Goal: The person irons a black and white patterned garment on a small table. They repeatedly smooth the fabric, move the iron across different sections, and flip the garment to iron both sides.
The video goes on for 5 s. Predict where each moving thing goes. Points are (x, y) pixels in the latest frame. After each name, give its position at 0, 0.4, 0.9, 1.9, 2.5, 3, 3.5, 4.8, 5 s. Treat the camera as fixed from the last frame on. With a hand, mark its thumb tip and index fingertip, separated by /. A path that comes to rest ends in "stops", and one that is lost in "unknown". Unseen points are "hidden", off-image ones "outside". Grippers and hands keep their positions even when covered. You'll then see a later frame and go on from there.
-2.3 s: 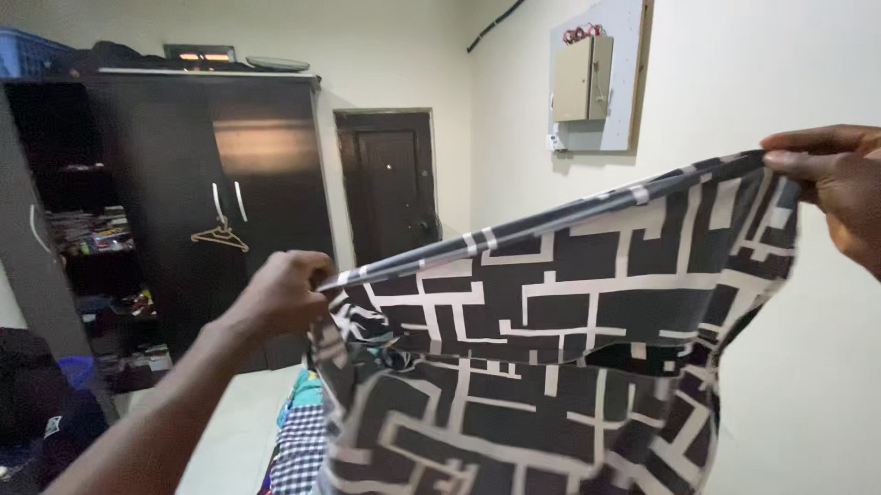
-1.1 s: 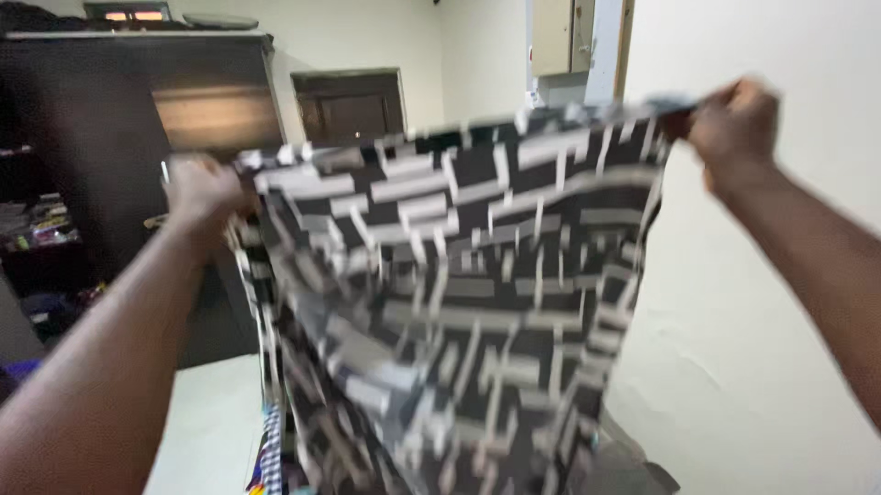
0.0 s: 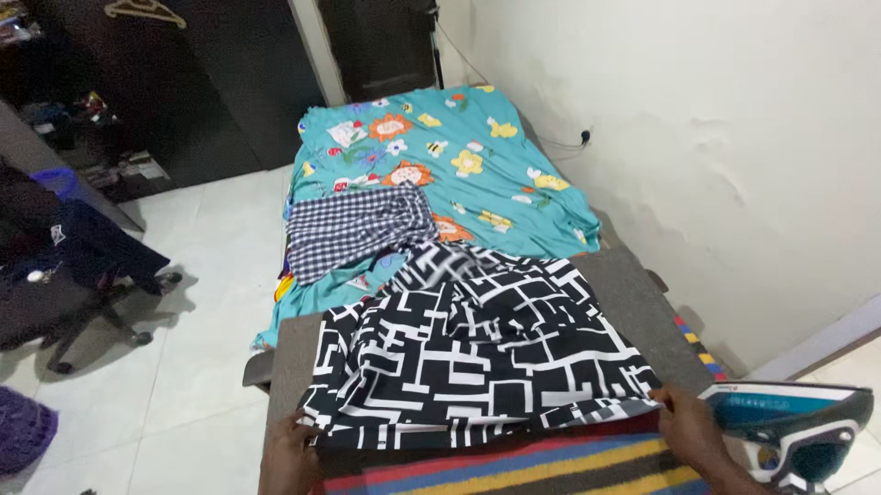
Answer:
black and white patterned shirt: (468, 355) (470, 378) stops
teal and white steam iron: (787, 430) (787, 430) (787, 430) (787, 430) (787, 430) (787, 430) (787, 430) (562, 450) (493, 405)
left hand: (308, 438)/(321, 421) (305, 477)/(312, 468) (400, 453)/(369, 431) (377, 375)/(349, 364) (431, 398)/(417, 369) (426, 421)/(395, 395) (408, 441)/(362, 418) (351, 382)/(338, 389) (347, 380)/(341, 396)
right hand: (656, 400)/(650, 385) (669, 448)/(658, 436) (635, 451)/(614, 401) (607, 348)/(623, 348) (528, 395)/(552, 364) (598, 432)/(620, 395) (667, 477)/(678, 441) (566, 464)/(577, 444) (491, 417)/(508, 408)

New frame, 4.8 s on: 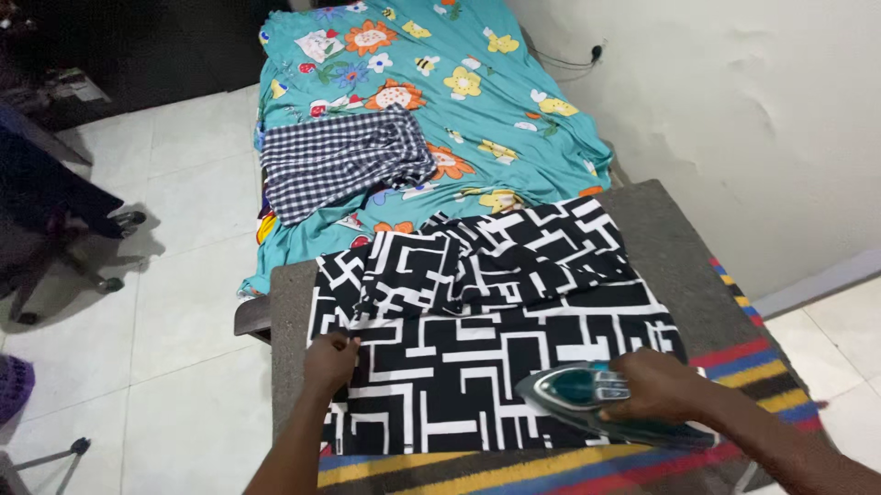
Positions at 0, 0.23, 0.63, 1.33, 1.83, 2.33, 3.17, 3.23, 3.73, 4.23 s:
teal and white steam iron: (608, 403) (534, 361) (435, 352) (626, 364) (610, 392) (597, 395) (651, 393) (644, 395) (594, 377) (456, 391)
left hand: (361, 337)/(346, 345) (355, 335)/(350, 351) (352, 331)/(347, 350) (349, 331)/(343, 348) (384, 362)/(360, 328) (444, 412)/(392, 358) (448, 415)/(395, 361) (448, 415)/(393, 363) (381, 387)/(354, 379) (358, 376)/(342, 379)
right hand: (604, 412)/(610, 390) (523, 370)/(538, 358) (417, 369)/(433, 354) (595, 328)/(611, 344) (574, 390)/(588, 374) (551, 372)/(565, 363) (631, 416)/(638, 383) (619, 405)/(631, 378) (558, 376)/(585, 364) (422, 410)/(431, 377)

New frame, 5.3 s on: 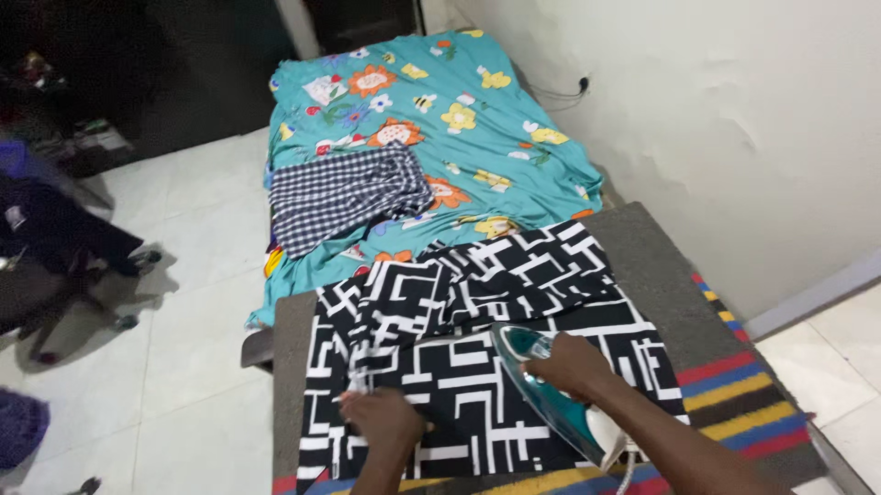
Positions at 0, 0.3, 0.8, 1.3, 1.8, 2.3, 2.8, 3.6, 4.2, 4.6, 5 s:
teal and white steam iron: (562, 395) (675, 379) (633, 408) (693, 375) (707, 373) (686, 372) (635, 403) (473, 363) (390, 407) (543, 378) (708, 381)
left hand: (421, 419)/(368, 390) (432, 425)/(366, 401) (419, 388)/(386, 350) (466, 423)/(408, 376) (461, 424)/(413, 380) (463, 425)/(407, 375) (461, 426)/(418, 392) (345, 420)/(347, 375) (354, 392)/(344, 387) (378, 406)/(355, 392) (373, 395)/(350, 375)
right hand: (525, 366)/(550, 375) (619, 339)/(643, 356) (582, 430)/(592, 394) (614, 343)/(625, 346) (631, 375)/(638, 364) (603, 363)/(632, 354) (588, 415)/(611, 401) (469, 372)/(499, 362) (399, 445)/(427, 425) (529, 359)/(556, 371) (651, 341)/(687, 371)

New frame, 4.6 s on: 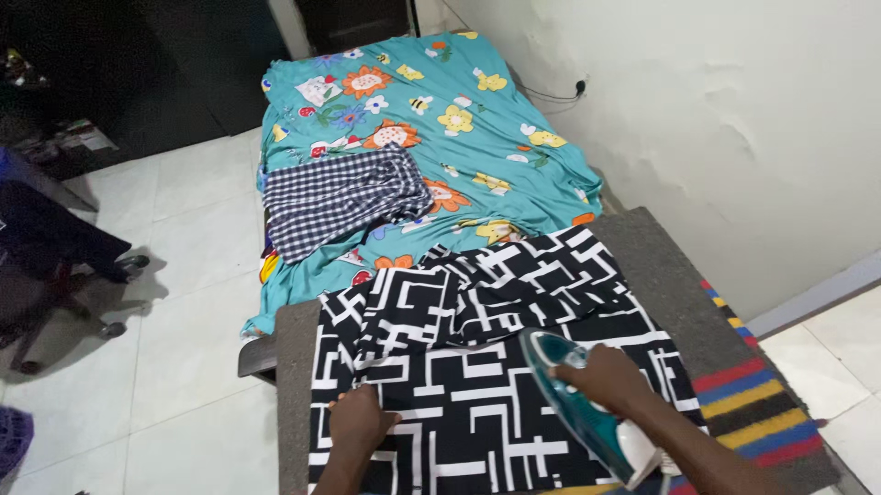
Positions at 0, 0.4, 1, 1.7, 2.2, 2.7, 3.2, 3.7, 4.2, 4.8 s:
black and white patterned shirt: (493, 368) (493, 368) (493, 368) (493, 368) (478, 375) (432, 352) (372, 233) (517, 151) (544, 164) (488, 114)
teal and white steam iron: (589, 403) (745, 402) (823, 320) (830, 331) stops
left hand: (398, 423)/(374, 409) (393, 412)/(369, 392) (546, 427)/(532, 384) (556, 436)/(532, 385) (634, 357)/(599, 346) (631, 253)/(624, 253) outside outside (78, 31)/(100, 62) outside
right hand: (554, 373)/(581, 385) (677, 353)/(715, 384) (747, 336)/(754, 340) (686, 405)/(702, 404) (625, 436)/(628, 428) (560, 294)/(555, 271) (586, 208)/(582, 194) outside outside outside

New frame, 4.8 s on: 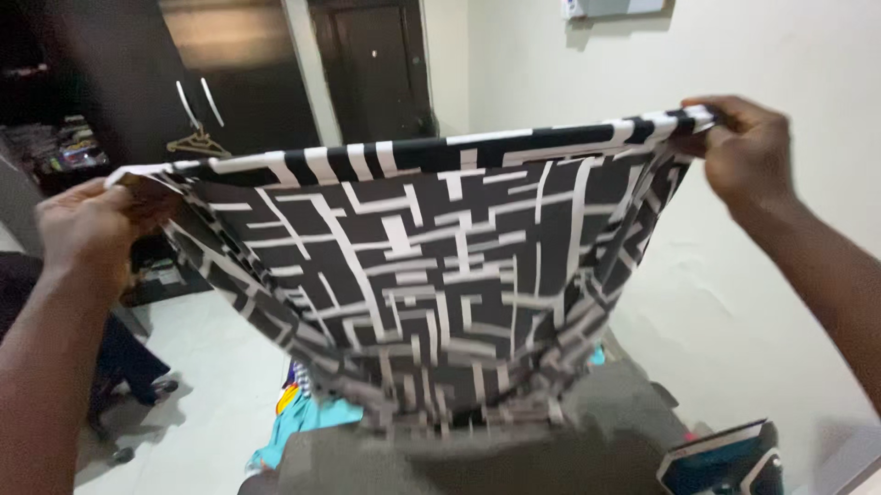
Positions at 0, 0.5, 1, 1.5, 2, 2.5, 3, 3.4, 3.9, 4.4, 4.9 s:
black and white patterned shirt: (434, 275) (438, 403) outside outside stops
teal and white steam iron: (725, 463) (725, 463) (725, 463) (725, 463) (725, 463) (704, 468) outside outside (411, 395) (360, 420) (424, 423)
left hand: (125, 192)/(146, 189) outside/(184, 482) outside outside outside outside outside (340, 489)/(330, 467) (319, 478)/(315, 455) (314, 474)/(310, 452) (317, 477)/(306, 456)
right hand: (713, 136)/(684, 116) (672, 409)/(665, 396) outside outside outside outside outside outside (441, 439)/(471, 452) outside (448, 486)/(475, 494)

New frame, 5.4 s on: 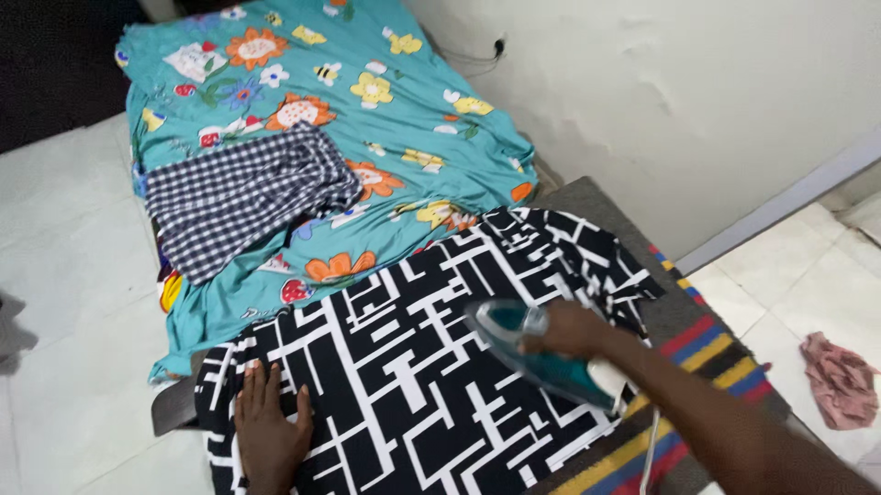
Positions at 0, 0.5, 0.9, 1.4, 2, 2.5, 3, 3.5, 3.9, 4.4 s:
teal and white steam iron: (548, 352) (514, 474) (603, 423) (618, 415) (500, 469) outside (610, 413) (706, 437) (743, 377) (762, 338)
left hand: (301, 391)/(273, 369) (372, 419)/(351, 392) (388, 463)/(331, 456) outside outside outside outside (424, 485)/(383, 444) (493, 457)/(424, 423) (485, 452)/(418, 422)
right hand: (520, 351)/(540, 343) (484, 492)/(506, 463) (558, 387)/(573, 388) (592, 422)/(578, 392) (468, 471)/(479, 444) outside (558, 369)/(593, 374) (641, 391)/(685, 419) (717, 364)/(735, 383) (738, 370)/(733, 366)

